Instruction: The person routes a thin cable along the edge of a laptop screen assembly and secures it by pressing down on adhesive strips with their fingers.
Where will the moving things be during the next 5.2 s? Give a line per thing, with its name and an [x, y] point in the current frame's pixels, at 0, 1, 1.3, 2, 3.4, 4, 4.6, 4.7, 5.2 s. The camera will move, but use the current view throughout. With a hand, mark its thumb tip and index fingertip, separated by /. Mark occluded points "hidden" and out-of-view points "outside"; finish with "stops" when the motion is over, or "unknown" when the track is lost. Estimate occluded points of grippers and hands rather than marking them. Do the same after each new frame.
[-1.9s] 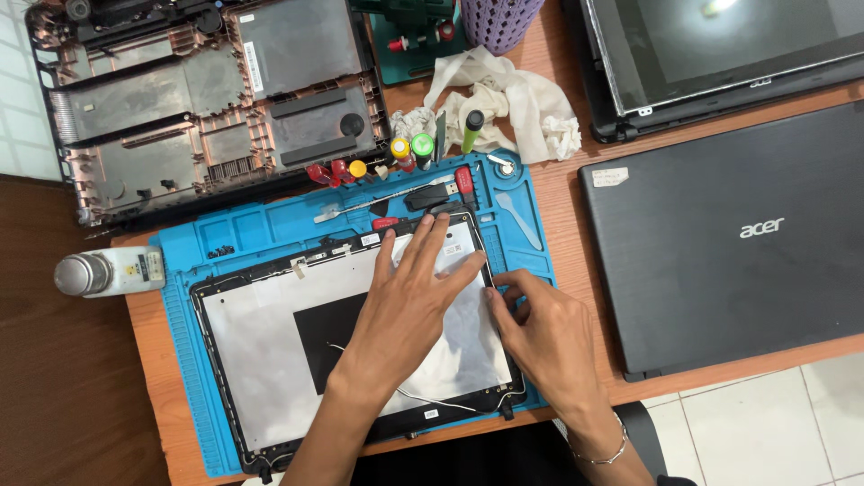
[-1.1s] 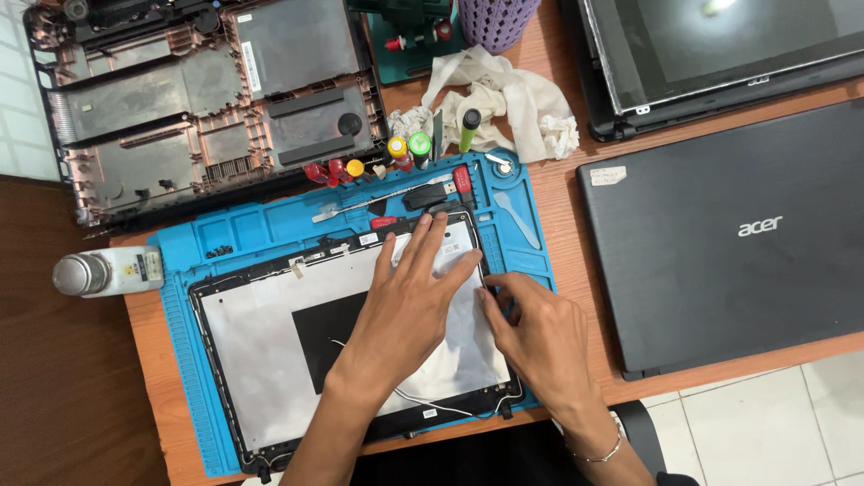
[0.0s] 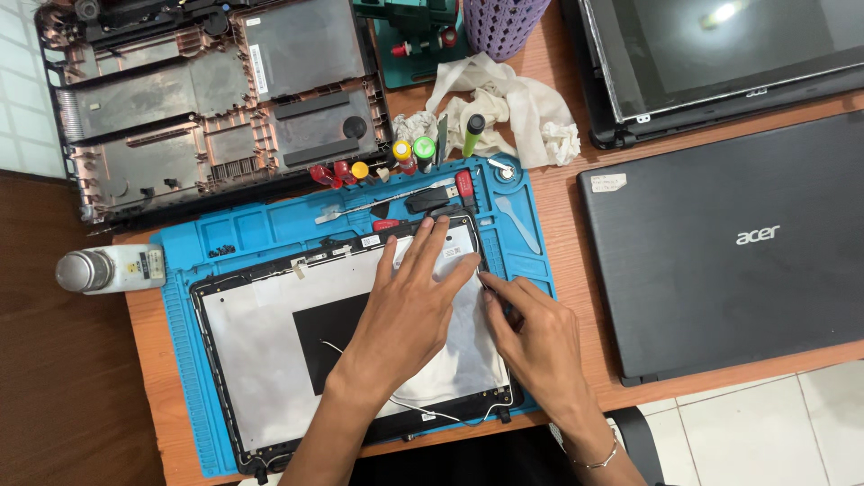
left hand: [441, 296]/[472, 253] [437, 290]/[475, 251] [437, 291]/[476, 252] [439, 294]/[475, 265] [447, 298]/[477, 269] [438, 310]/[478, 273] [434, 308]/[482, 274] [429, 309]/[481, 275] [440, 308]/[482, 269]
right hand: [486, 296]/[483, 273] [488, 296]/[486, 274] [487, 299]/[483, 274] [489, 302]/[486, 278] [488, 310]/[496, 293] [505, 313]/[502, 294] [509, 311]/[508, 291] [507, 314]/[509, 292] [499, 320]/[501, 298]

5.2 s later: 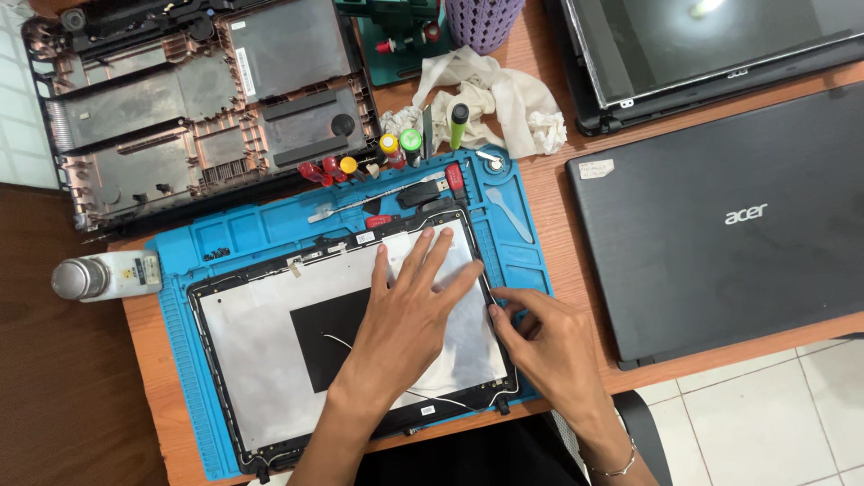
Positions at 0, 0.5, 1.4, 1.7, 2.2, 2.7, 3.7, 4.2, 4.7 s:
left hand: [435, 302]/[474, 261] [444, 286]/[473, 248] [452, 272]/[461, 218] [446, 279]/[436, 227] [430, 283]/[417, 237] [452, 312]/[472, 273] [451, 311]/[479, 278] [451, 312]/[484, 288] [449, 318]/[482, 295]
right hand: [493, 311]/[495, 290] [493, 311]/[496, 287] [489, 311]/[491, 287] [488, 308]/[490, 288] [489, 311]/[490, 289] [488, 322]/[495, 293] [486, 332]/[493, 304] [484, 335]/[484, 308] [490, 331]/[489, 308]

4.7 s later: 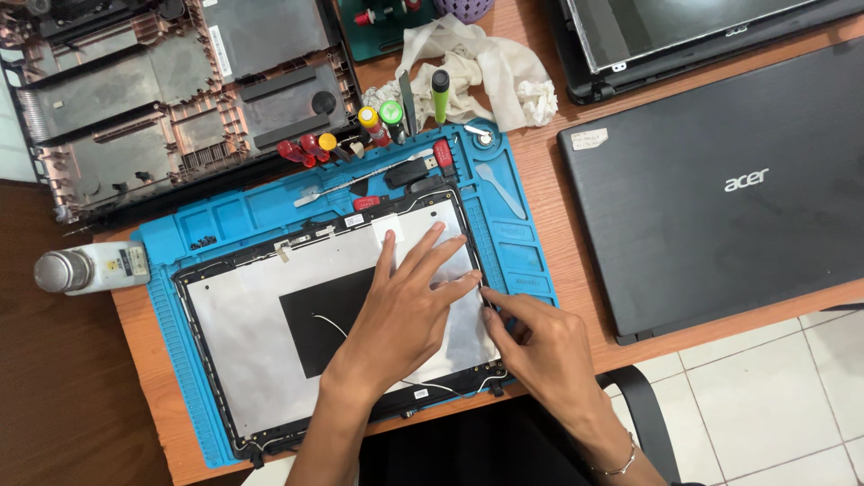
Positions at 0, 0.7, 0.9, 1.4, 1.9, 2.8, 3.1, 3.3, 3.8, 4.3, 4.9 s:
left hand: [444, 301]/[477, 277] [443, 300]/[478, 282] [447, 305]/[478, 281] [449, 314]/[484, 294] [449, 317]/[484, 299] [448, 311]/[487, 290] [448, 314]/[489, 294] [449, 317]/[490, 298] [450, 316]/[491, 303] [448, 314]/[493, 312] [449, 314]/[484, 301]
right hand: [487, 313]/[486, 290] [498, 318]/[501, 301] [500, 317]/[501, 300] [497, 321]/[503, 302] [504, 316]/[506, 302] [493, 327]/[498, 309] [493, 333]/[497, 312] [506, 328]/[505, 310] [496, 335]/[495, 317] [491, 343]/[492, 318] [492, 348]/[490, 321]

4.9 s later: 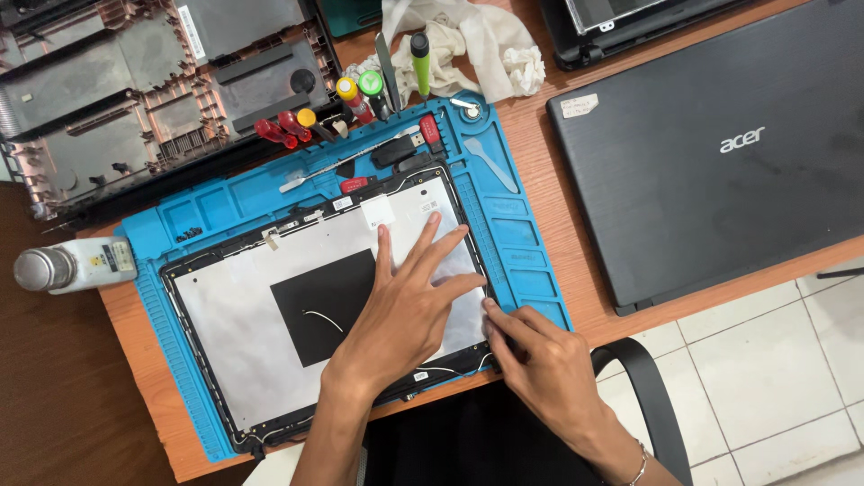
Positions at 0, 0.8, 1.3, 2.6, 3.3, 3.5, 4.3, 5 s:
thin white antenna cable: [493, 323] [494, 324] [498, 324] [514, 326] [506, 329] [499, 322] [498, 311] [498, 311]
left hand: [443, 298]/[479, 284] [445, 301]/[484, 291] [454, 313]/[487, 293] [464, 319]/[491, 301] [448, 319]/[455, 291] [330, 315]/[318, 286] [205, 345]/[163, 335] [212, 308]/[164, 293]
right hand: [488, 331]/[486, 304] [491, 332]/[489, 307] [503, 334]/[499, 315] [518, 336]/[516, 316] [510, 328]/[511, 317] [503, 320]/[507, 306] [499, 311]/[503, 287] [506, 308]/[501, 267]

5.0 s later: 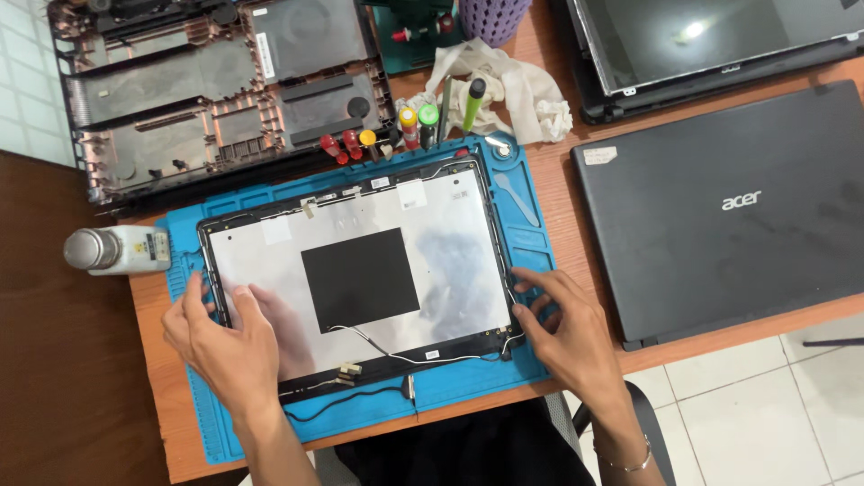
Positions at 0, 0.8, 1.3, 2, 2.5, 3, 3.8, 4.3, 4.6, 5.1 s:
thin white antenna cable: [514, 301] [520, 311] [516, 311] [510, 314] [515, 311] [518, 318] [519, 320] [514, 307] stops
left hand: [240, 292]/[197, 274] [483, 307]/[514, 284] [480, 302]/[515, 291] [477, 306]/[511, 300] [476, 314]/[511, 305] [483, 320]/[513, 313] [509, 349]/[513, 320] [502, 357]/[500, 332] [494, 342]/[495, 324] [504, 325]/[508, 315]
right hand: [518, 310]/[515, 271] [520, 322]/[534, 315] [516, 320]/[526, 317] [512, 323]/[518, 313] [529, 337]/[532, 324] [522, 339]/[527, 324] [530, 335]/[530, 323] [538, 331]/[519, 309] [539, 328]/[517, 311] [549, 322]/[519, 307]

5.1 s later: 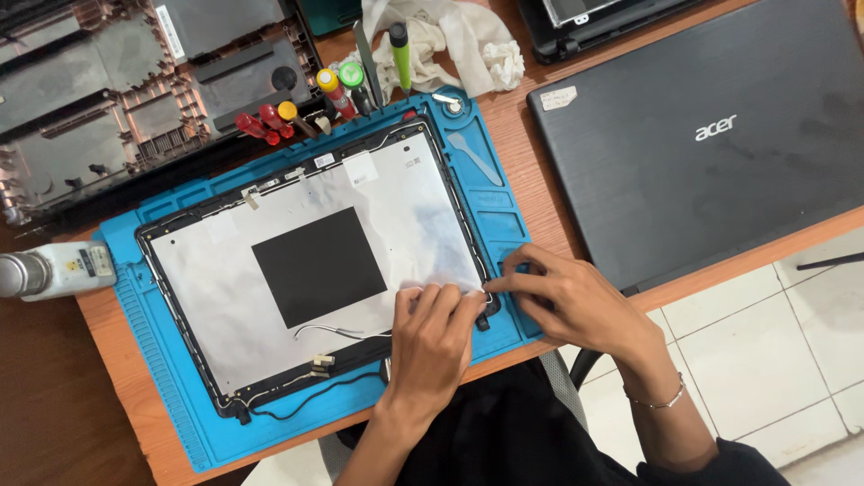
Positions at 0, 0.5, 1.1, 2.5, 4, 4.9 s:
left hand: [477, 307]/[479, 296] [487, 304]/[480, 297] [487, 305]/[484, 298] [479, 327]/[483, 315] [478, 316]/[477, 304] [476, 302]/[458, 302]
right hand: [525, 298]/[493, 286] [533, 294]/[492, 288] [528, 293]/[494, 283] [502, 303]/[498, 287] [497, 307]/[493, 286] [493, 303]/[493, 285]

